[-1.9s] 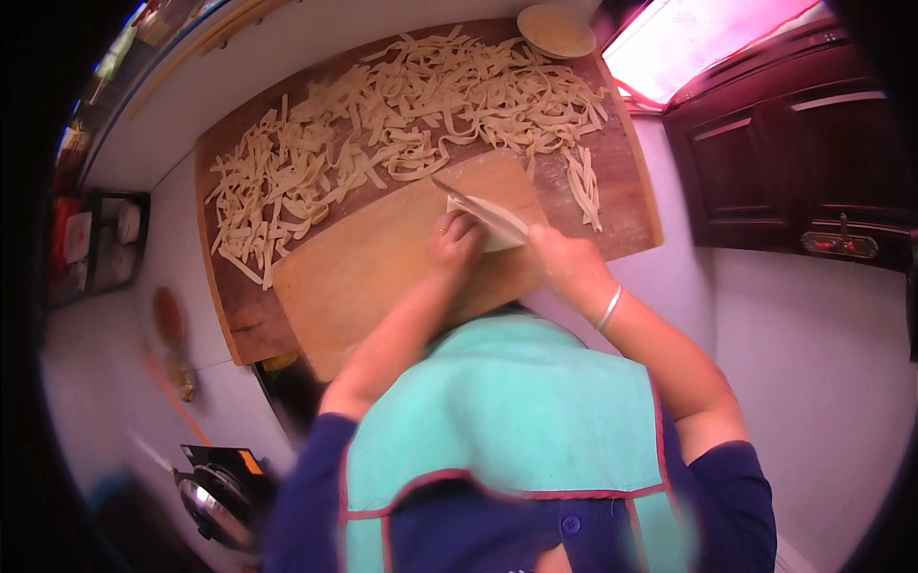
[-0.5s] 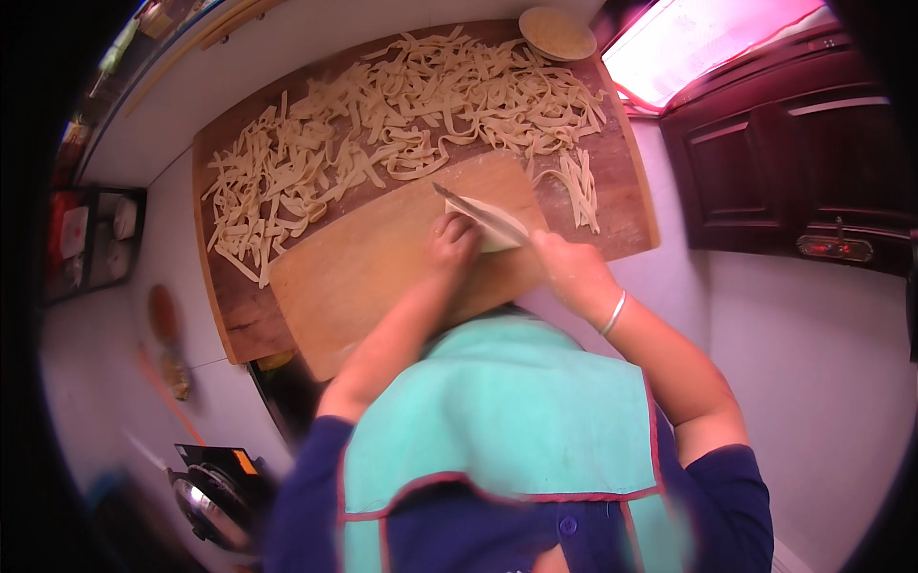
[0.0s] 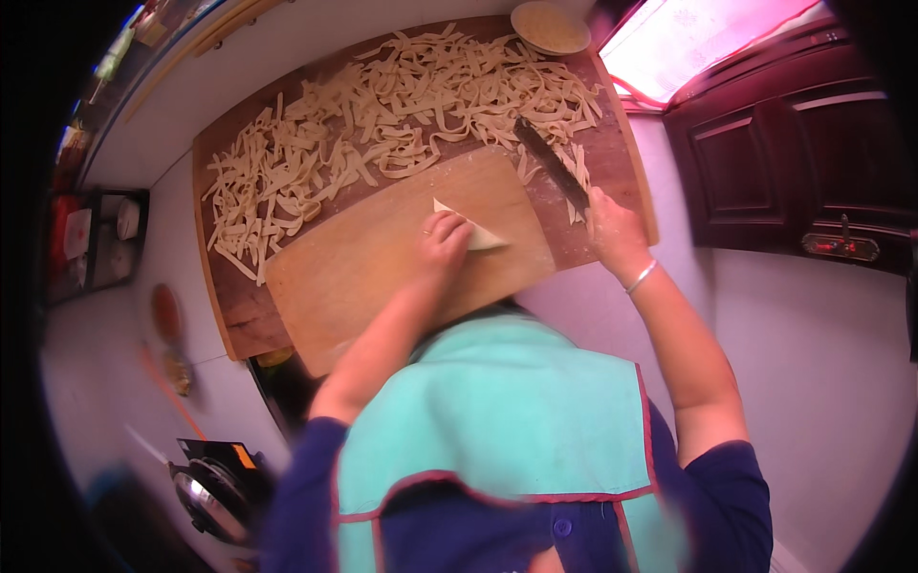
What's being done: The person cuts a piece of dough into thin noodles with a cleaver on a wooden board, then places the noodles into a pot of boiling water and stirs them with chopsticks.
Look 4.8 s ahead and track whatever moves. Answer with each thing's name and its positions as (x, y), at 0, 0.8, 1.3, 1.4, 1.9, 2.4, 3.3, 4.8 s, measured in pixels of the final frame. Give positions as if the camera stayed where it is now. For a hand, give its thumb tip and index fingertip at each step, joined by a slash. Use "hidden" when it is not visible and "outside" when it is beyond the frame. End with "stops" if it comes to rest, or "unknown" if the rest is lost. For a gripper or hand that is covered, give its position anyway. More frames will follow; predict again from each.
cleaver with hammered blade: (555, 168) (469, 209) (453, 197) (467, 217) (540, 171) (462, 219) (536, 177) (456, 224)
right hand: (582, 207)/(583, 202) (529, 247)/(525, 237) (509, 232)/(505, 223) (530, 257)/(526, 248) (574, 215)/(573, 207) (524, 256)/(521, 249) (573, 214)/(576, 214) (517, 264)/(521, 259)

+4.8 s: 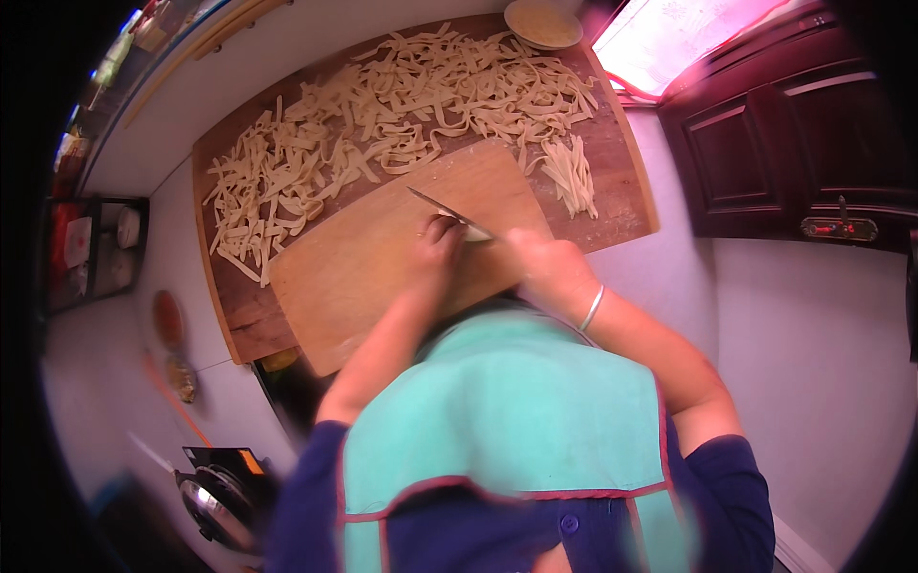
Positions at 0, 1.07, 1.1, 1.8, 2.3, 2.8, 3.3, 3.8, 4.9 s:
cleaver with hammered blade: (458, 216) (519, 166) (513, 171) (448, 205) (518, 163) (441, 218) (437, 217) (437, 217) (518, 141)
right hand: (519, 254)/(524, 248) (550, 213)/(551, 207) (555, 216)/(556, 209) (509, 238)/(508, 234) (556, 199)/(559, 200) (505, 252)/(503, 247) (500, 251)/(497, 242) (498, 249)/(496, 243) (562, 201)/(560, 168)

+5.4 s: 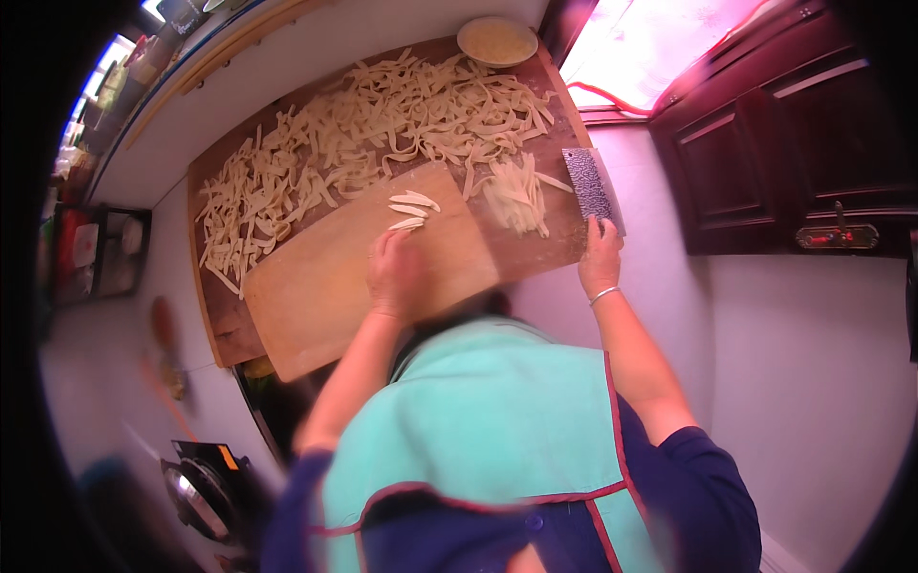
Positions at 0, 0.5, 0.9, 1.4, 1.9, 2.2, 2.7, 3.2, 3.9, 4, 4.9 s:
wooden cutting board: (367, 269) (367, 269) (367, 269) (367, 269) (367, 269) (367, 269) (367, 269) (367, 273) (315, 282) (308, 278) (322, 316)
bunch of cut noodles: (518, 195) (518, 195) (518, 195) (544, 175) (511, 172) (491, 186) stops
left hand: (413, 248)/(408, 234) (429, 182)/(428, 164) (328, 280)/(326, 271) (350, 241)/(351, 235) (470, 178)/(470, 168) (480, 180)/(468, 167) (370, 229)/(367, 218) (282, 355)/(288, 345) (206, 362)/(217, 341) (200, 359)/(205, 341) (211, 380)/(215, 362)
right hand: (592, 245)/(592, 217) (553, 243)/(550, 223) (458, 198)/(451, 179) (547, 174)/(538, 165) (535, 160)/(526, 154) (545, 163)/(548, 155) (524, 196)/(521, 185) (489, 250)/(493, 235) (443, 147)/(434, 143) (447, 141)/(432, 137) (469, 196)/(457, 194)

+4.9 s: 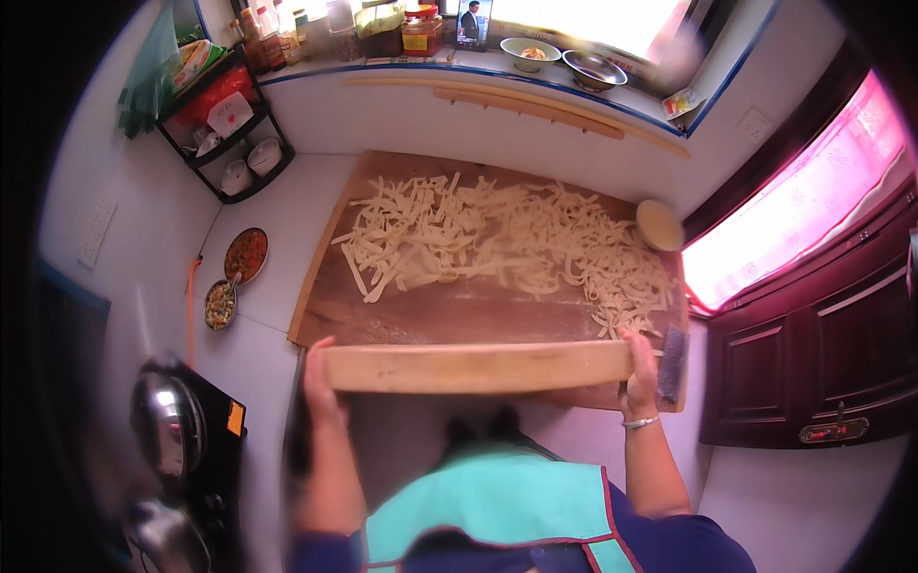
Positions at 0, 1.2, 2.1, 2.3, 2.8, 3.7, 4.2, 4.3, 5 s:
wooden cutting board: (479, 368) outside outside outside outside outside outside outside hidden
left hand: (316, 351)/(327, 339) outside outside outside outside outside outside outside outside
right hand: (637, 338)/(627, 333) outside/(480, 563) outside outside outside outside outside outside outside

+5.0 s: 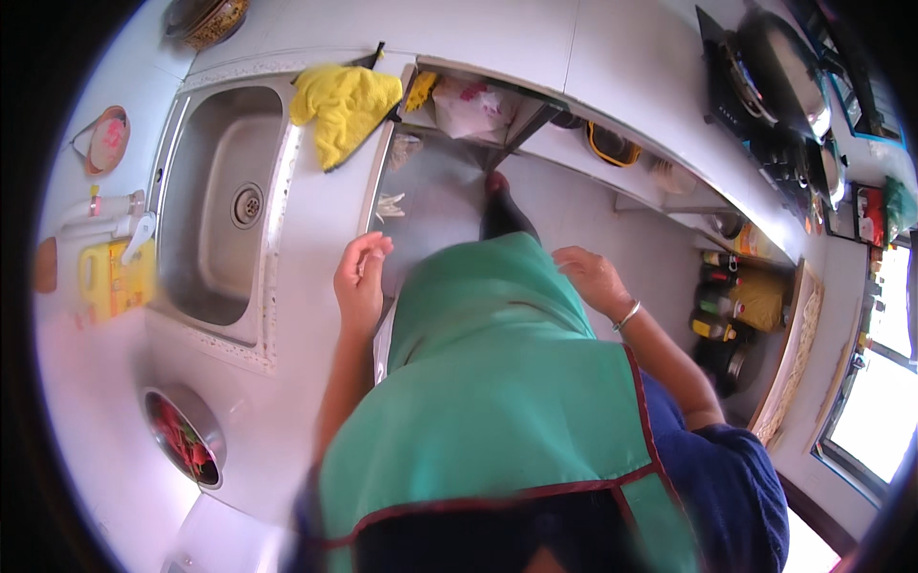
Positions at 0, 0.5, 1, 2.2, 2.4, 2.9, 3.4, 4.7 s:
left hand: (374, 257)/(378, 243) (376, 280)/(380, 264) (498, 236)/(505, 222) (735, 313)/(736, 317) (757, 318)/(757, 321) (786, 373)/(788, 373) (841, 324)/(848, 318) (807, 174)/(806, 167)
right hand: (572, 267)/(559, 258) (614, 292)/(601, 280) (661, 321)/(656, 310) (696, 436)/(696, 432) (727, 433)/(727, 429) (770, 410)/(767, 413) (843, 307)/(843, 293) (863, 248)/(854, 217)

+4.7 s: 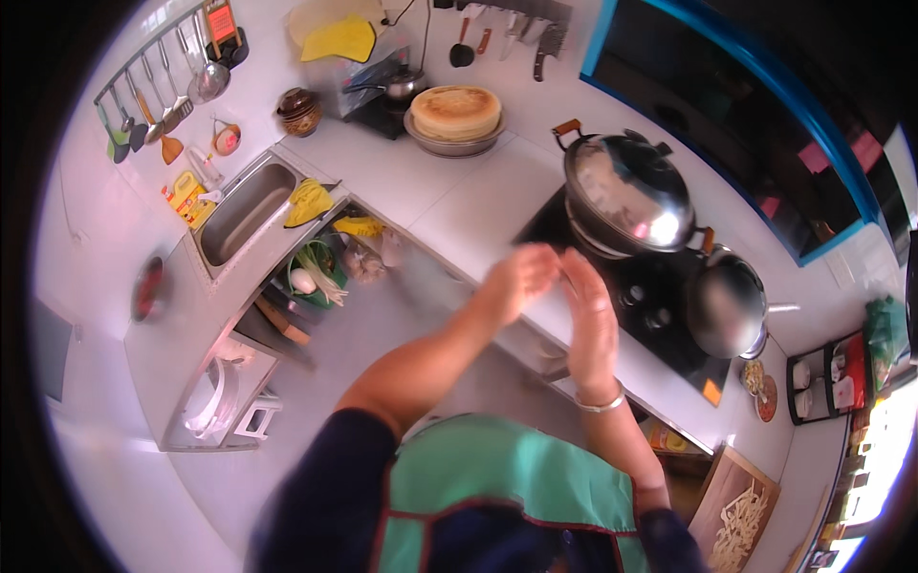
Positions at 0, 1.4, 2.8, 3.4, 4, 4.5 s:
pair of long dark chopsticks: hidden outside outside outside (559, 220) (640, 258)
left hand: (533, 250)/(550, 250) outside outside outside (548, 142)/(553, 158) (652, 143)/(650, 155)
right hand: (589, 293)/(572, 261) outside (454, 93)/(452, 93) (446, 91)/(444, 93) (575, 230)/(561, 224) (656, 281)/(649, 276)

